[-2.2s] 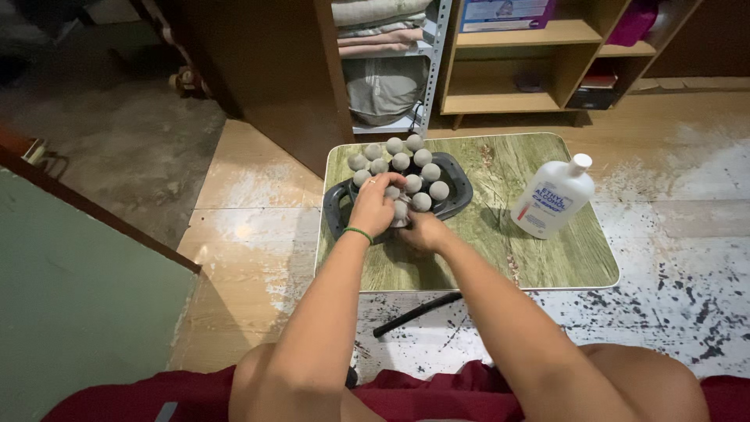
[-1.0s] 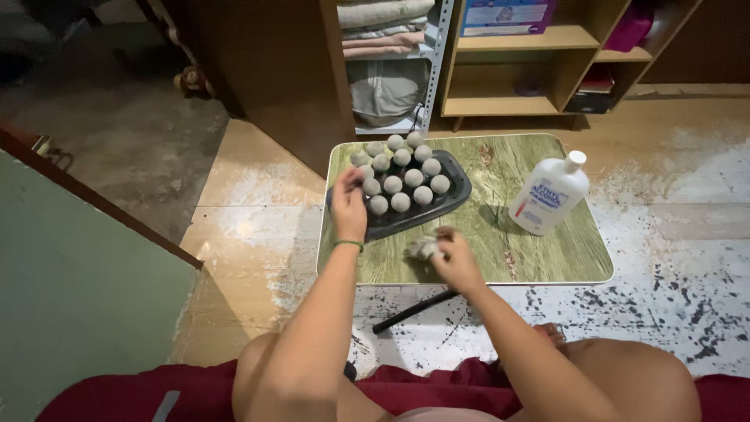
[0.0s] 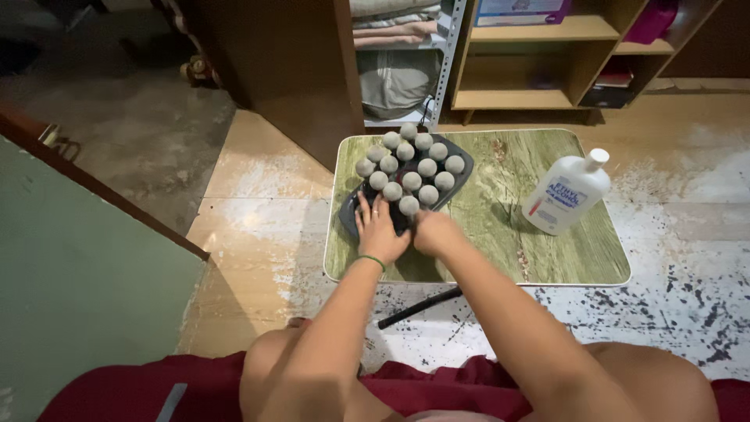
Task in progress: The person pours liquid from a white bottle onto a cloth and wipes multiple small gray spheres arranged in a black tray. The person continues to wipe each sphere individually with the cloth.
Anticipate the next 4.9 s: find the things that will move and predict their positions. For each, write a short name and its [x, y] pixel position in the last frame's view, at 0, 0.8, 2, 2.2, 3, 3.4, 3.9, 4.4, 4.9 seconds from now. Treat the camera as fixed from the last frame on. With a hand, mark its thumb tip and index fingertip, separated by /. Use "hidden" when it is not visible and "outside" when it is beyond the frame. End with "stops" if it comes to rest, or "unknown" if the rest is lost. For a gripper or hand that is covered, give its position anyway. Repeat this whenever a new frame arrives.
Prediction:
left hand: [409, 232]/[382, 193] [395, 228]/[384, 189] [393, 229]/[383, 189] stops
right hand: [417, 232]/[419, 220] [403, 212]/[408, 219] [415, 241]/[414, 233] [419, 246]/[418, 225] [418, 251]/[416, 222] [410, 246]/[413, 223] [405, 244]/[410, 231] [405, 238]/[410, 224] [412, 234]/[412, 221]

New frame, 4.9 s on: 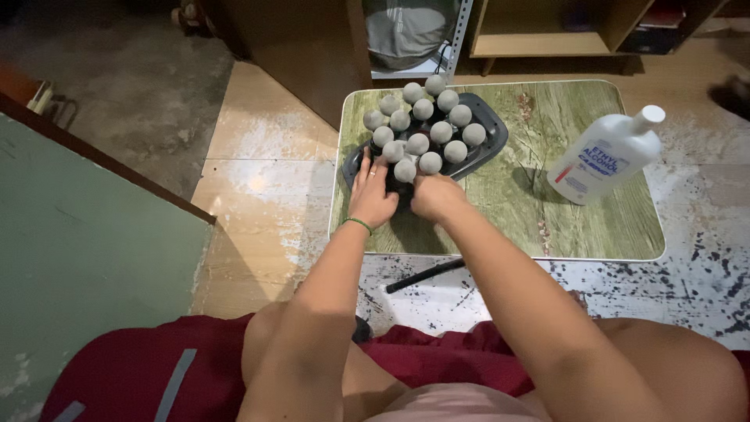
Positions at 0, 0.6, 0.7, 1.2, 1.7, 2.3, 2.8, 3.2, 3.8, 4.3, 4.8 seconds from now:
small white cloth: hidden [421, 193] [418, 190] [489, 183] [452, 182] [473, 168] [447, 179] [455, 178] [489, 158] [437, 199] [443, 168]
left hand: [393, 196]/[385, 153] [392, 196]/[384, 152] [391, 195]/[384, 152] [392, 195]/[388, 155] [390, 196]/[386, 156] [391, 195]/[385, 155] [389, 196]/[385, 153] [390, 195]/[386, 154] [407, 197]/[389, 155] [406, 192]/[386, 154] [417, 171]/[393, 157]
right hand: [418, 202]/[418, 187] [423, 213]/[417, 192] [415, 205]/[413, 190] [494, 188]/[497, 181] [451, 187]/[450, 172] [469, 184]/[466, 168] [443, 205]/[431, 188] [457, 209]/[442, 190] [481, 181]/[490, 139] [433, 221]/[426, 202] [412, 228]/[428, 171]

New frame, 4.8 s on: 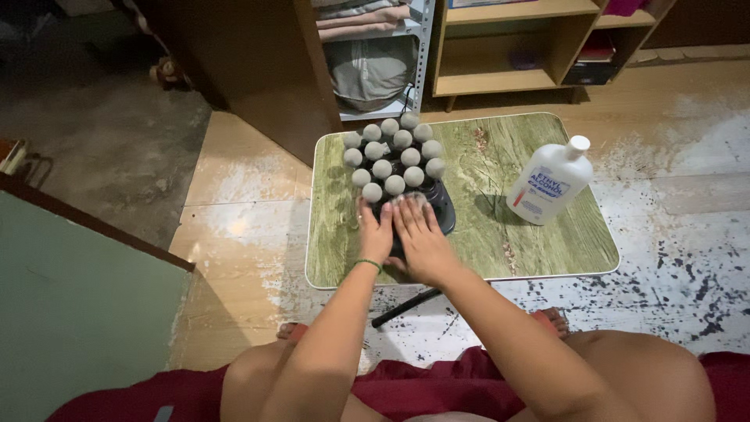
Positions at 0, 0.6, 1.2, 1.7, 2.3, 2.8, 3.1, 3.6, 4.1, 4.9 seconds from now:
small white cloth: [411, 200] [407, 200] [392, 211] [379, 190] [381, 196] [385, 196] [413, 196] [382, 187] [385, 184] [434, 205]
left hand: [389, 205]/[366, 193] [396, 225]/[371, 192] [395, 227]/[374, 195] [396, 228]/[375, 192] [397, 227]/[378, 190] [398, 229]/[379, 192] [396, 227]/[374, 194] [396, 224]/[375, 192] [395, 227]/[376, 194] [405, 233]/[380, 203]
right hand: [388, 260]/[398, 204] [402, 251]/[405, 197] [399, 219]/[402, 207] [393, 207]/[387, 185] [404, 203]/[394, 188] [401, 198]/[390, 184] [426, 195]/[425, 180] [389, 190]/[382, 176] [395, 192]/[391, 185] [434, 195]/[436, 192]

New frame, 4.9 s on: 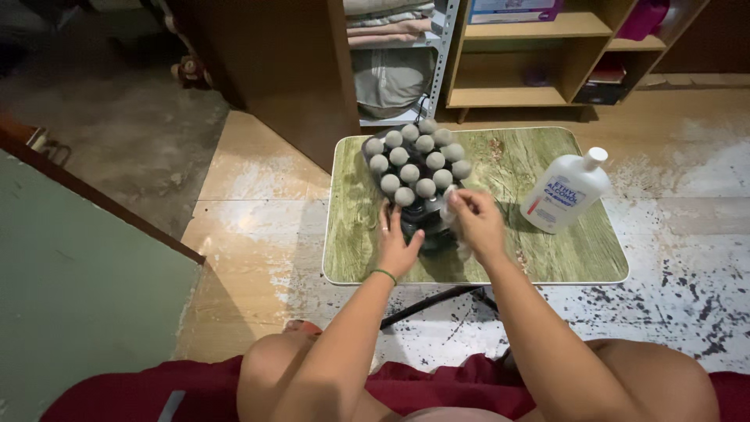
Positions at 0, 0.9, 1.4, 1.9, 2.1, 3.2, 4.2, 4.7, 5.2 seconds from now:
small white cloth: [451, 209] [445, 174] [421, 180] [427, 183] [415, 184] [409, 193] [411, 192] [412, 192] [417, 194]
left hand: [420, 234]/[397, 204] [408, 176]/[404, 169] [375, 189]/[374, 188] [374, 196]/[370, 195] [361, 197]/[356, 198] [349, 197]/[342, 199] [357, 190]/[351, 190] [353, 205]/[350, 204] [362, 199]/[356, 198]
right hand: [452, 199]/[453, 196] [482, 176]/[477, 166] [467, 180]/[467, 175] [487, 192]/[483, 182] [471, 193]/[470, 185] [471, 210]/[472, 203] [474, 216]/[471, 206] [467, 196]/[464, 188] [480, 211]/[479, 203]

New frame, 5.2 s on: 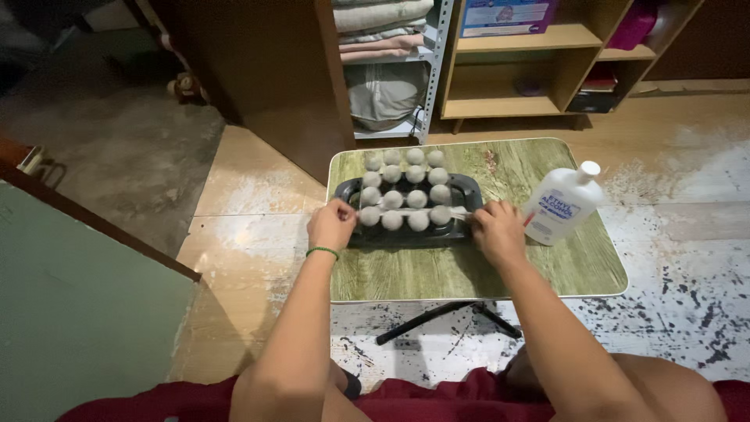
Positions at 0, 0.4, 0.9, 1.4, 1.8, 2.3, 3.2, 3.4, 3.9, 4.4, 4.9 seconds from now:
small white cloth: [410, 211] [402, 214] [409, 208] [413, 164] [395, 155] [439, 168] [439, 171] [440, 164] [450, 169] [448, 176] [440, 164]
left hand: [356, 218]/[349, 216] [344, 222]/[341, 223] [353, 201]/[348, 205] [338, 159]/[344, 162] [328, 161]/[327, 158] [348, 200]/[350, 195] [346, 205]/[345, 201] [345, 211]/[347, 204] [349, 217]/[348, 195] [351, 196]/[342, 212] [348, 204]/[344, 212]
right hand: [474, 226]/[473, 219] [459, 228]/[453, 221] [479, 219]/[472, 212] [489, 173]/[483, 170] [467, 156]/[460, 147] [461, 180]/[453, 174] [454, 176]/[451, 168] [456, 160]/[444, 153] [460, 189]/[455, 180] [459, 183]/[456, 179] [441, 169]/[445, 157]

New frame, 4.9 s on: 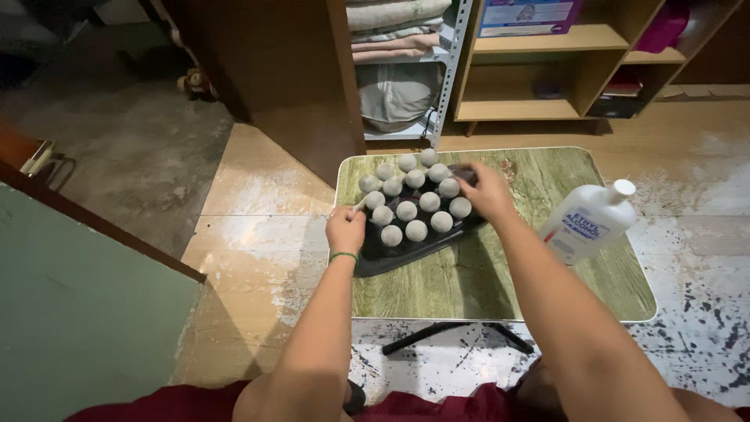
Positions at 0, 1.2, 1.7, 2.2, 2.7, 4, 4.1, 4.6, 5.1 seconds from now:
black tray with gray spheres: [414, 211] [416, 213] [420, 216] [424, 225] [420, 221] [425, 216] stops
small white cloth: [457, 175] [488, 177] [472, 213] [514, 245] [447, 218] [438, 214] [438, 217] [433, 214] [436, 220]
left hand: [360, 213]/[355, 221] [363, 214]/[352, 191] [356, 183]/[355, 173] [422, 225]/[428, 209] [446, 257]/[375, 227] [446, 260]/[384, 222] stops
right hand: [457, 180]/[462, 168] [547, 169]/[536, 164] [467, 215]/[467, 204] [524, 233]/[517, 221] [461, 230]/[455, 215] [436, 232]/[432, 219] [441, 224]/[439, 213] [434, 224]/[432, 217] [445, 225]/[445, 212]

